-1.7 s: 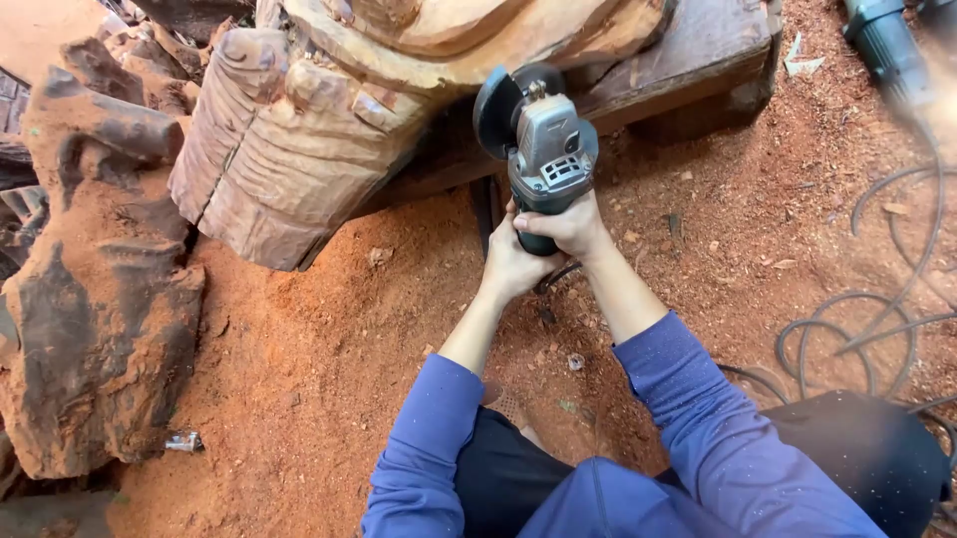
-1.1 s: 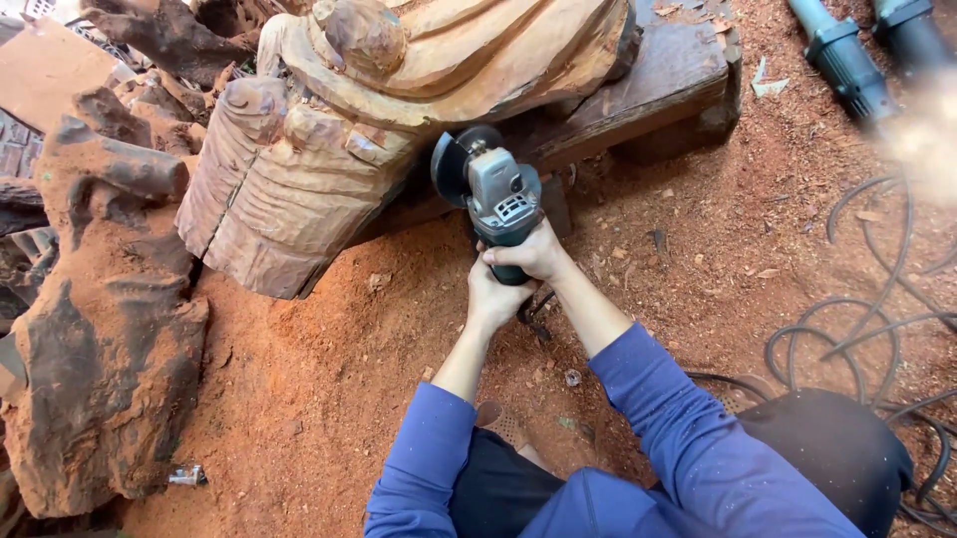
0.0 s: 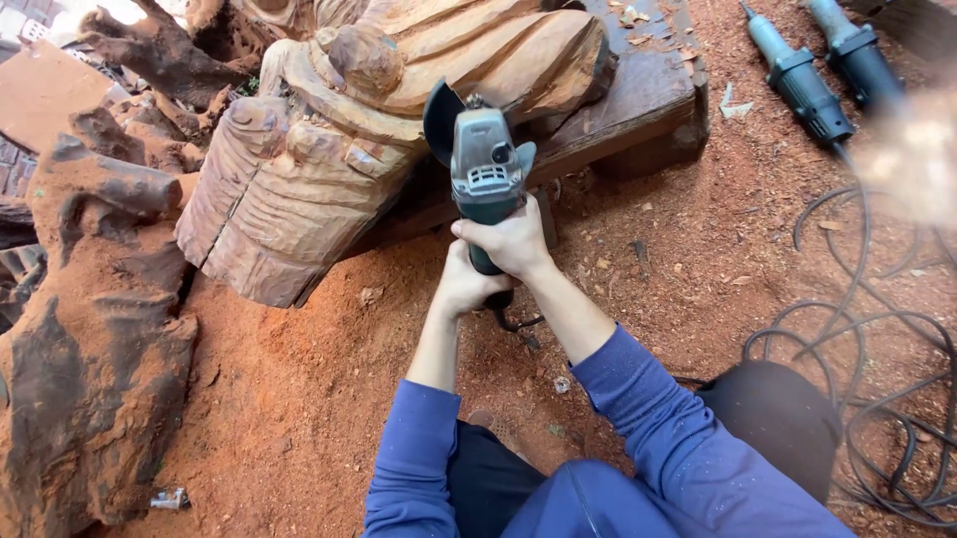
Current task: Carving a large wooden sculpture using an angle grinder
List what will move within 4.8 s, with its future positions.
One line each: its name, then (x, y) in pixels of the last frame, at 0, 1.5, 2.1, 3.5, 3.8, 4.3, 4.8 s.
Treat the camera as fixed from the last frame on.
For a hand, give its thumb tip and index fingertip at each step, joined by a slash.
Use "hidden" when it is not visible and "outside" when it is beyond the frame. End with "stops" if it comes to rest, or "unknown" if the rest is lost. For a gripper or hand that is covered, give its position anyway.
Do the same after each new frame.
teal and silver angle grinder: (487, 191) (436, 214) (470, 168) (439, 203) (458, 198) (467, 196) (451, 206)
left hand: (520, 280)/(509, 248) (491, 300)/(467, 269) (514, 274)/(504, 235) (493, 290)/(473, 264) (509, 290)/(493, 258) (511, 288)/(496, 261) (507, 296)/(489, 262)
right hand: (452, 228)/(470, 208) (405, 254)/(422, 234) (431, 208)/(460, 178) (407, 239)/(423, 222) (425, 236)/(447, 212) (431, 232)/(451, 211) (424, 246)/(441, 222)

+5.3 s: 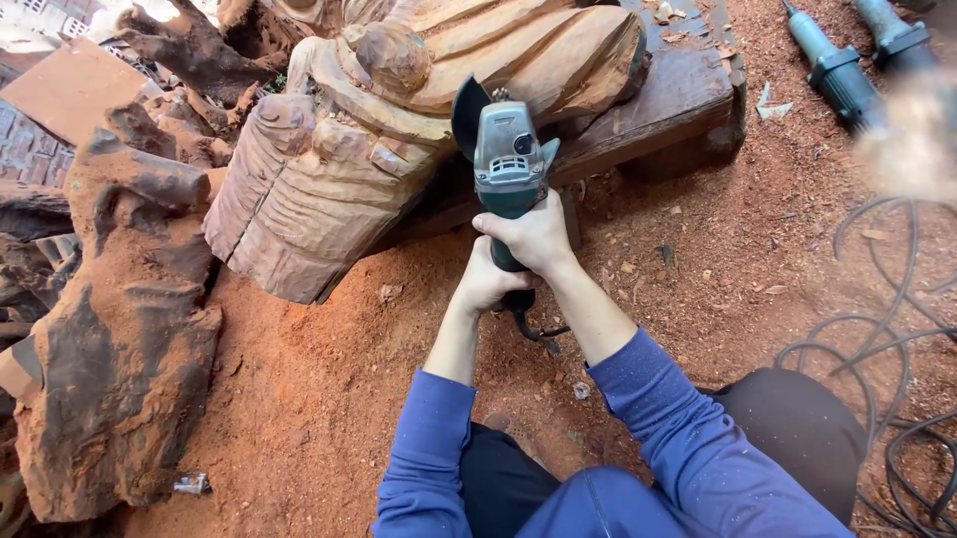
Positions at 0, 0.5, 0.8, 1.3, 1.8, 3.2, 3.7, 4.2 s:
teal and silver angle grinder: (508, 182) (479, 206) (469, 224) (541, 216) (513, 233) (536, 233) (530, 234) (508, 234)
left hand: (545, 285)/(534, 252) (518, 296)/(503, 270) (521, 299)/(502, 270) (555, 292)/(546, 261) (539, 308)/(520, 284) (550, 301)/(534, 272) (544, 305)/(528, 282) (537, 307)/(518, 284)
right hand: (469, 223)/(494, 201) (445, 245)/(462, 225) (446, 266)/(459, 239) (491, 261)/(511, 228) (482, 281)/(490, 251) (490, 276)/(503, 238) (486, 279)/(496, 241) (478, 276)/(484, 247)

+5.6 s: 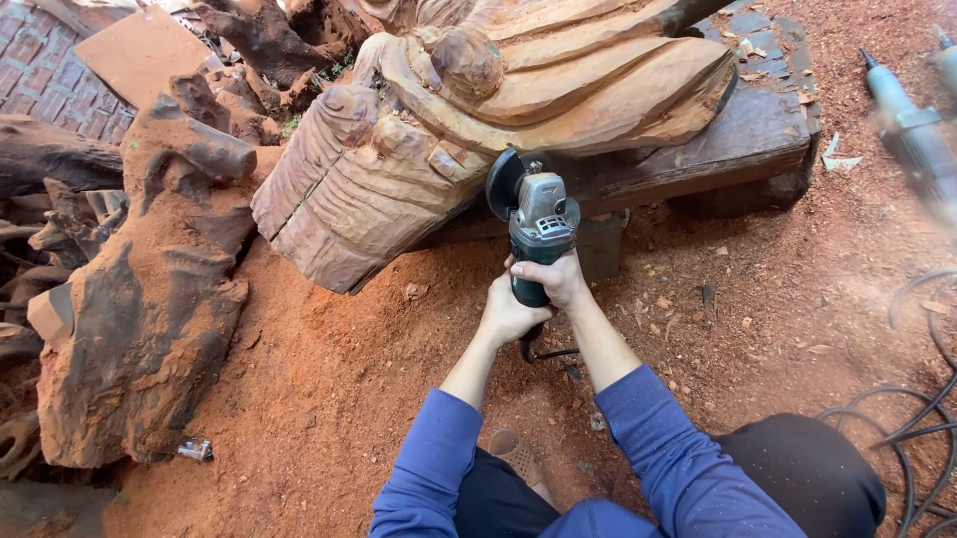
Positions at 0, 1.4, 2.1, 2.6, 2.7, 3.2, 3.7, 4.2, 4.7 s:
teal and silver angle grinder: (541, 235) (594, 242) (575, 239) (562, 239) (564, 247) (574, 242) (553, 240) (550, 234) (550, 227)
left hand: (554, 305)/(540, 282) (593, 309)/(572, 258) (575, 312)/(554, 281) (572, 321)/(554, 293) (575, 320)/(557, 287) (577, 315)/(558, 284) (568, 319)/(550, 293) (564, 309)/(545, 287) (561, 302)/(543, 281)
right hand: (501, 273)/(514, 240) (533, 277)/(556, 238) (537, 278)/(546, 238) (531, 280)/(536, 245) (528, 288)/(537, 253) (529, 285)/(543, 246) (521, 287)/(527, 255) (526, 274)/(525, 243) (523, 267)/(525, 237)

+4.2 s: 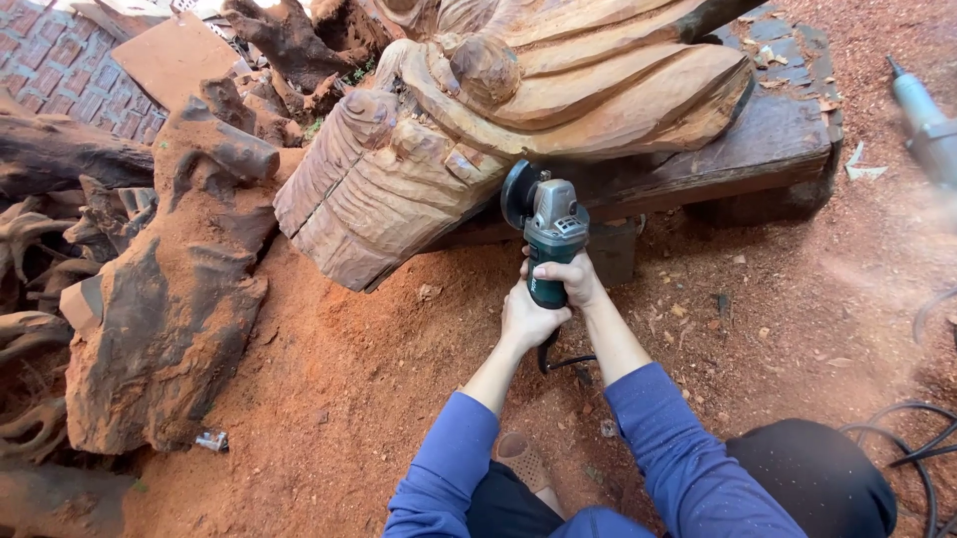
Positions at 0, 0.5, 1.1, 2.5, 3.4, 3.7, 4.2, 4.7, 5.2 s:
teal and silver angle grinder: (553, 238) (553, 231) (548, 234) (510, 250) (358, 154) (296, 89) (340, 64) (348, 67) (359, 55)
left hand: (565, 313)/(547, 291) (563, 306)/(546, 285) (558, 308)/(540, 287) (530, 324)/(509, 303) (331, 182)/(348, 176) (241, 108)/(274, 105) (311, 107)/(329, 104) (318, 108)/(340, 104) (322, 86)/(342, 84)
right hand: (528, 275)/(528, 246) (525, 269)/(528, 240) (519, 275)/(523, 242) (496, 295)/(479, 265) (320, 181)/(340, 170) (252, 102)/(267, 103) (287, 45)/(312, 63) (307, 44)/(326, 60) (315, 40)/(339, 60)

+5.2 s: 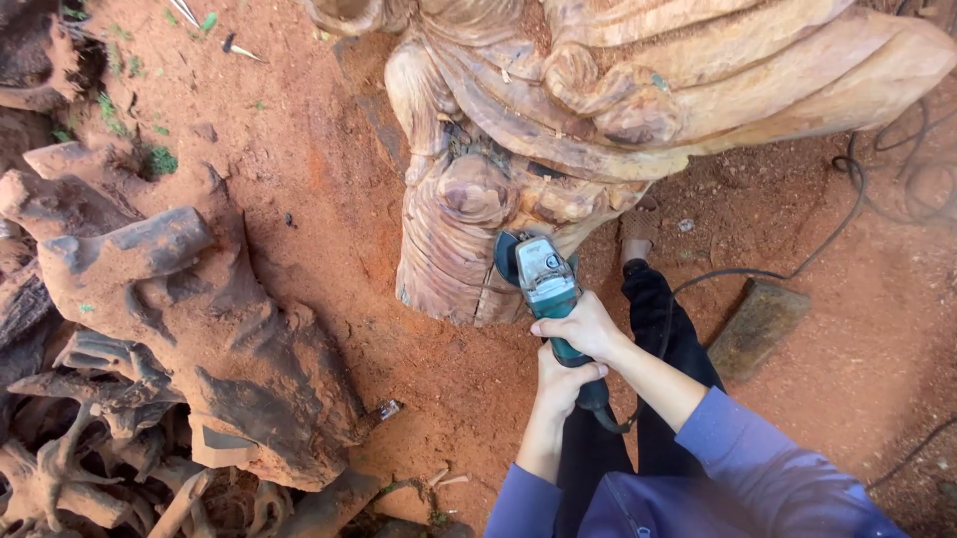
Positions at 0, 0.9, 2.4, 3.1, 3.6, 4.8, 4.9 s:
teal and silver angle grinder: (552, 296) (568, 297) (599, 293) (625, 286) (632, 292) (577, 280) (549, 288)
left hand: (611, 374)/(589, 343) (624, 382)/(601, 351) (634, 365)/(611, 339) (652, 351)/(619, 323) (648, 357)/(612, 332) (622, 365)/(598, 334) (600, 370)/(578, 340)
right hand: (527, 328)/(540, 315) (540, 333)/(555, 316) (571, 338)/(581, 311) (598, 330)/(606, 304) (617, 328)/(617, 297) (547, 320)/(559, 298) (520, 329)/(532, 305)

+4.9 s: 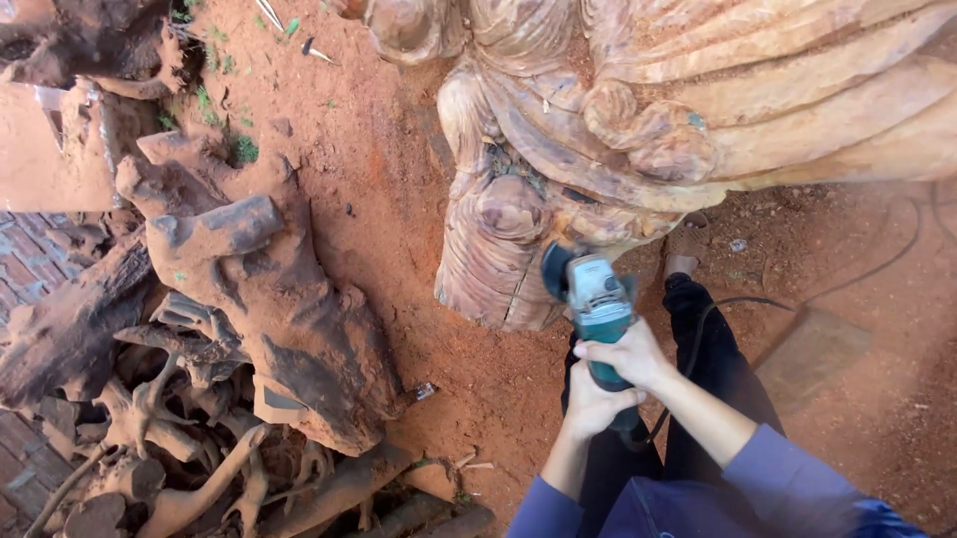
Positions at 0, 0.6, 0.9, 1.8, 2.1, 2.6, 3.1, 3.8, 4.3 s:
teal and silver angle grinder: (601, 314) (511, 291) (511, 285) (575, 283) (566, 294) (563, 307) (536, 404) outside outside
left hand: (646, 399)/(626, 367) (551, 377)/(536, 345) (554, 377)/(538, 345) (604, 372)/(586, 344) (588, 374)/(564, 347) (572, 380)/(553, 352) (575, 464)/(547, 431) outside/(582, 524) outside
right hand: (570, 351)/(583, 329) (483, 327)/(499, 302) (484, 320)/(499, 305) (546, 317)/(557, 298) (532, 333)/(540, 307) (529, 340)/(533, 313) (524, 443)/(526, 401) outside outside

